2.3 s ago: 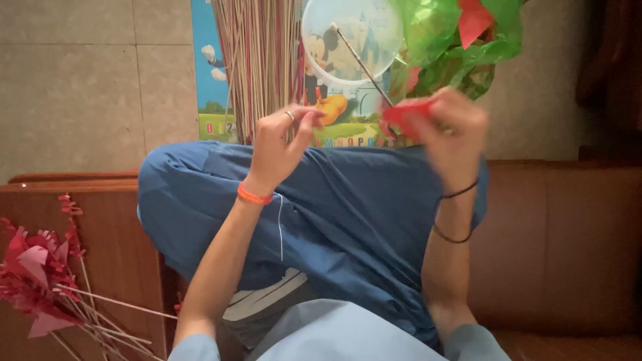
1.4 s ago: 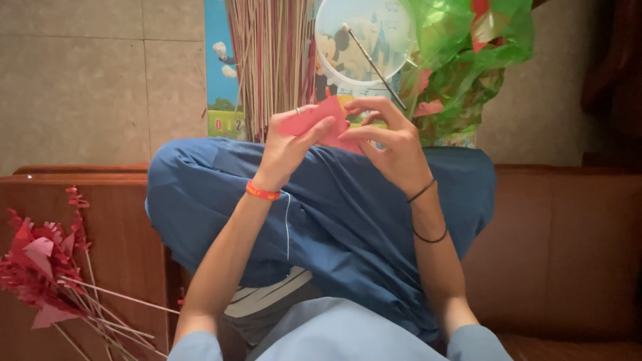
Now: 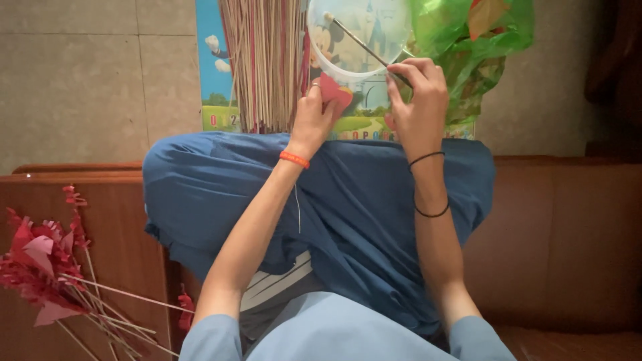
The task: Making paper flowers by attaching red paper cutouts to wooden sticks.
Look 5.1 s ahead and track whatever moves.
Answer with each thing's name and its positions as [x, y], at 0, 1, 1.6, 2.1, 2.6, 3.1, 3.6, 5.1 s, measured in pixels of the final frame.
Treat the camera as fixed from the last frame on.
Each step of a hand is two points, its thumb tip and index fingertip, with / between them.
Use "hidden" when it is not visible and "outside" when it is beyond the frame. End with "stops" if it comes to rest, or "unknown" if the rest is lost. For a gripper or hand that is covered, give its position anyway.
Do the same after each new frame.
red paper cutout: [335, 93] [315, 90] stops
dark glue brush: [369, 51] [384, 47] [396, 53] [395, 51] [397, 44] [397, 49] [398, 51] [388, 43]
thin wooden stick: hidden hidden hidden hidden [294, 22] [308, 41] [317, 55] [309, 62]
left hand: [336, 100]/[329, 81] [291, 53]/[277, 41] [294, 54]/[282, 51] [284, 40]/[277, 43] outside [268, 49]/[273, 38] [292, 100]/[301, 85] [289, 98]/[305, 91]
right hand: [388, 79]/[392, 71] [422, 74]/[410, 69] [433, 89]/[422, 82] [430, 88]/[421, 82] [426, 91]/[425, 80] [424, 90]/[423, 79] [419, 92]/[418, 78] [420, 92]/[417, 80]

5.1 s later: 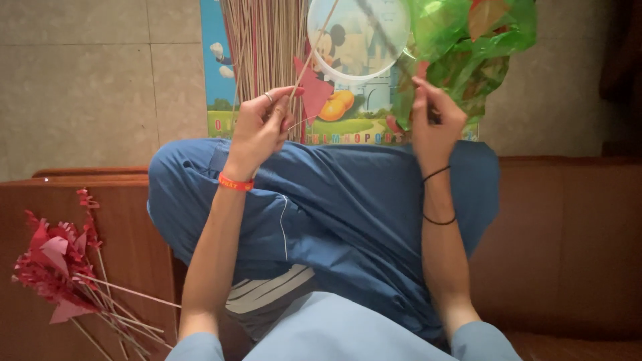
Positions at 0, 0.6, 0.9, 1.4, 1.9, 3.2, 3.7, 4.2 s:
red paper cutout: [314, 90] [314, 90] [314, 90] [314, 90] [314, 90] [325, 102] [357, 88] [396, 44]
dark glue brush: [387, 42] [394, 42] [398, 43] [401, 41] [381, 58] [399, 64] stops
thin wooden stick: [306, 63] [316, 65] [315, 65] [316, 66] [328, 61] [346, 67] [340, 70] [316, 74]
left hand: [287, 99]/[303, 91] [292, 103]/[307, 96] [293, 104]/[307, 96] [294, 106]/[307, 98] [296, 109]/[305, 111] [307, 114]/[315, 116] [308, 112]/[318, 117] [312, 113]/[320, 108]
right hand: [420, 90]/[416, 78] [425, 88]/[418, 78] [431, 89]/[427, 78] [426, 89]/[424, 79] [424, 67]/[426, 54] [319, 123]/[335, 83] [376, 96]/[373, 91] [404, 67]/[403, 62]

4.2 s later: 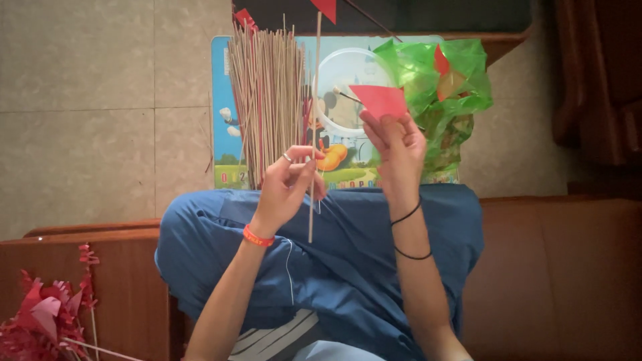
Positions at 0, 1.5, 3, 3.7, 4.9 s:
red paper cutout: [381, 101] [321, 127] [381, 94] [393, 85] [392, 80]
thin wooden stick: [314, 128] [307, 111] [331, 134] [339, 129] [341, 130]
left hand: [312, 162]/[319, 156] [307, 156]/[306, 144] [317, 167]/[326, 149] [317, 169]/[326, 152] [317, 174]/[329, 155]
right hand: [389, 119]/[387, 114] [370, 143]/[347, 155] [387, 97]/[390, 90] [402, 89]/[410, 75] [400, 82]/[404, 80]

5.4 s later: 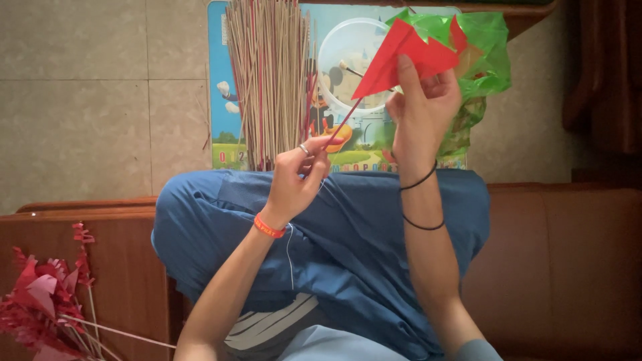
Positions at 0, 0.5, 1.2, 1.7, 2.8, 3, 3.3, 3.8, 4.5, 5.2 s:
red paper cutout: [403, 60] [411, 62] [403, 65] [393, 73] [396, 74] [395, 72] [406, 73] stops
thin wooden stick: [352, 110] [353, 110] [361, 103] [358, 107] [368, 109] [364, 107] [360, 105] [356, 110] stops
left hand: [323, 156]/[336, 137] [320, 144]/[324, 117] [376, 102]/[374, 70] [370, 110]/[365, 80] [366, 109]/[367, 102] [364, 108]/[366, 100] [365, 110]/[365, 87] [367, 113]/[361, 73] [364, 111]/[361, 95] [364, 114]/[361, 93]
right hand: [406, 56]/[414, 48] [400, 59]/[423, 47] [400, 66]/[418, 52] [399, 65]/[399, 65] [399, 67]/[395, 63] [398, 65]/[395, 55] [400, 63]/[401, 58] [396, 70]/[402, 65] [397, 69]/[405, 66] [396, 68]/[401, 63]

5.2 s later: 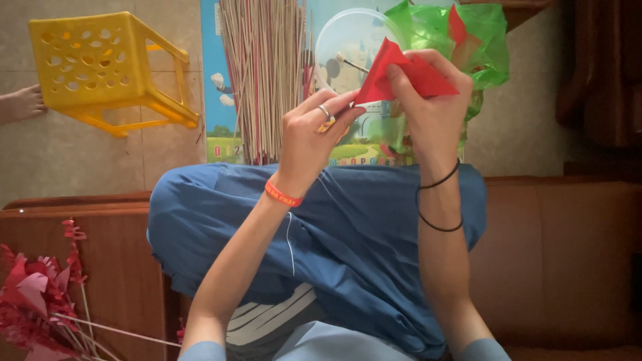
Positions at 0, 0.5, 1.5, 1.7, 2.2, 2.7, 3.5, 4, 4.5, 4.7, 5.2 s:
red paper cutout: [399, 74] [397, 74] [352, 53] [349, 54] [350, 57] [352, 59] [350, 62] [346, 57] [349, 63] stops
left hand: [361, 111]/[358, 90] [358, 110]/[357, 93] [356, 110]/[353, 100] [356, 110]/[352, 102] [355, 110]/[351, 104] [355, 111]/[352, 105] [356, 116]/[353, 108] [353, 110]/[353, 98] [352, 110]/[356, 103] stops
right hand: [393, 66]/[397, 61] [387, 69]/[395, 61] [378, 77]/[370, 74] [378, 77]/[372, 75] [376, 82]/[372, 77] [403, 67]/[380, 59] [372, 79]/[369, 73] [369, 78]/[365, 70] [378, 68]/[374, 62] [384, 62]/[381, 54] [385, 60]/[383, 53]

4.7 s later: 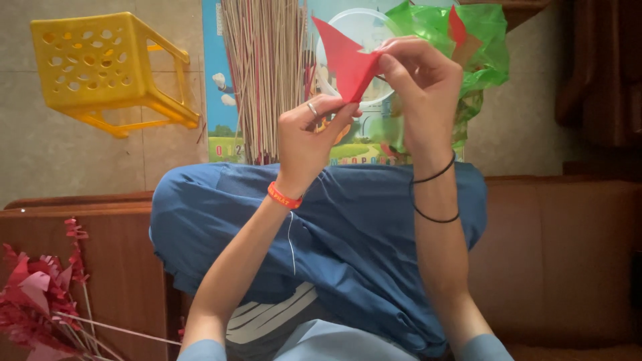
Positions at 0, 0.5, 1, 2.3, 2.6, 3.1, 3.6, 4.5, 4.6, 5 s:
red paper cutout: [348, 61] [348, 61] [343, 64] [341, 74] [360, 73] [359, 56] [346, 42] outside outside hidden
thin wooden stick: [352, 105] [353, 104] [346, 112] [350, 113] [358, 124] [354, 111] [336, 108] [6, 297] outside hidden
left hand: [354, 109]/[356, 102] [350, 109]/[353, 105] [357, 112]/[355, 91] [352, 109]/[359, 96] [354, 116]/[360, 112] [353, 113]/[355, 102] [340, 103]/[343, 90] outside outside [86, 305]/[77, 310]
right hand: [385, 61]/[382, 53] [386, 59]/[384, 52] [371, 73]/[370, 66] [379, 71]/[377, 59] [399, 63]/[396, 54] [400, 48]/[396, 43] [445, 84]/[411, 67] [358, 188]/[353, 188] [359, 188]/[353, 188] [349, 190]/[345, 189]

